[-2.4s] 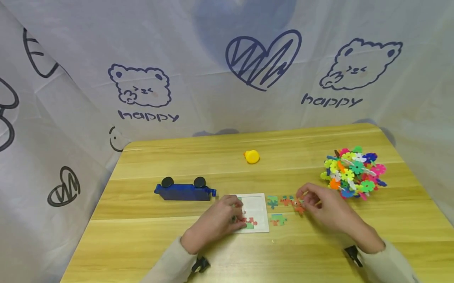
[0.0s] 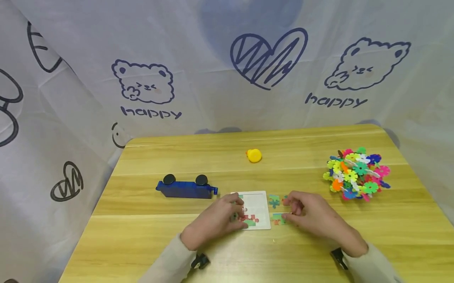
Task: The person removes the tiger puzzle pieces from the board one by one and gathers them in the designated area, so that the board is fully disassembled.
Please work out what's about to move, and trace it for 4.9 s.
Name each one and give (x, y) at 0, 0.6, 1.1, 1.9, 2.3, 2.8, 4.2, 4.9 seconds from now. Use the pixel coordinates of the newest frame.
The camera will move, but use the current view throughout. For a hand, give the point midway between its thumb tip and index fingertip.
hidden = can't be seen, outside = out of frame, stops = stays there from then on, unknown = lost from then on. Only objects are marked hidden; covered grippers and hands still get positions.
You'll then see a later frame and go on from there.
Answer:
green and red edge puzzle piece: (251, 221) (251, 221) (251, 221) (250, 223) (260, 212) (282, 207) (311, 215) (309, 215)
right hand: (279, 209) (259, 214) (250, 217) (250, 216) (259, 206) (279, 199) (307, 208) (305, 212)

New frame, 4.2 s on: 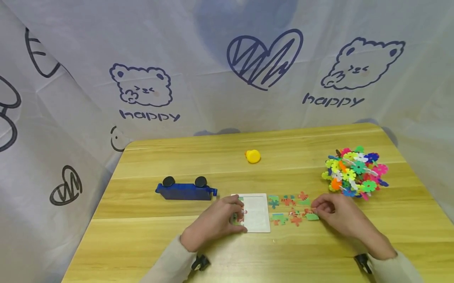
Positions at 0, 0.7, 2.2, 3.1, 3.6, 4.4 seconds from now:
right hand: (307, 207) (304, 211) (241, 197) (239, 200) (240, 203) (237, 203)

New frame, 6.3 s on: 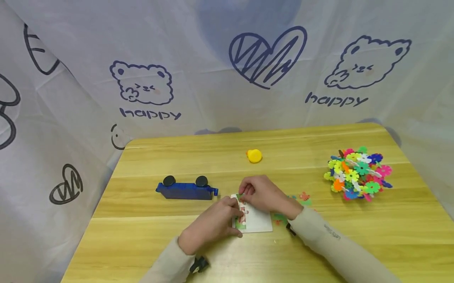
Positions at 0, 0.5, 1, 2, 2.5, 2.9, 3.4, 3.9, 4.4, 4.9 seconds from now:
mostly green corner puzzle piece: (240, 197) (258, 187) (274, 199) (285, 237) stops
left hand: (240, 222) (240, 220) (239, 218) (240, 218) (240, 218) (241, 214) stops
right hand: (240, 194) (256, 185) (272, 197) (282, 228) (281, 234) (279, 234) (269, 231) (250, 214) (242, 210) (241, 209)

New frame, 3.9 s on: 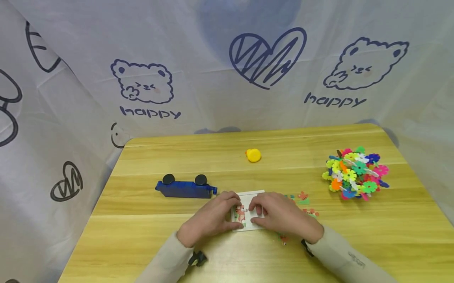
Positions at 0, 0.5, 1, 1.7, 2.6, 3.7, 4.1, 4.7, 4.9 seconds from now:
tiger face puzzle piece: (240, 211) (240, 211) (240, 210) (284, 202) (300, 234) stops
right hand: (249, 213) (241, 209) (240, 208) (281, 201) (295, 227) (284, 221) (264, 216) (242, 218) (240, 218)

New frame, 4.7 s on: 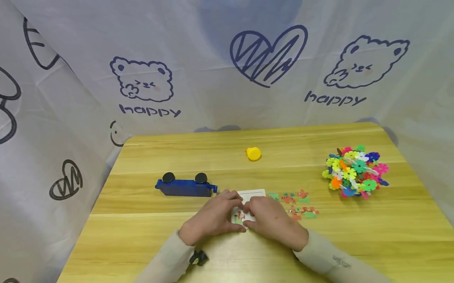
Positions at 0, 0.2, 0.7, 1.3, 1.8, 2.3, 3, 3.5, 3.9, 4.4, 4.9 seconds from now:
green, red and white corner puzzle piece: (239, 219) (239, 219) (239, 219) (265, 213) (289, 211) (307, 223) (318, 231) stops
right hand: (242, 216) (240, 217) (239, 217) (265, 210) (287, 210) (302, 217) (312, 223) (313, 226) (311, 230) (311, 229) (309, 223)

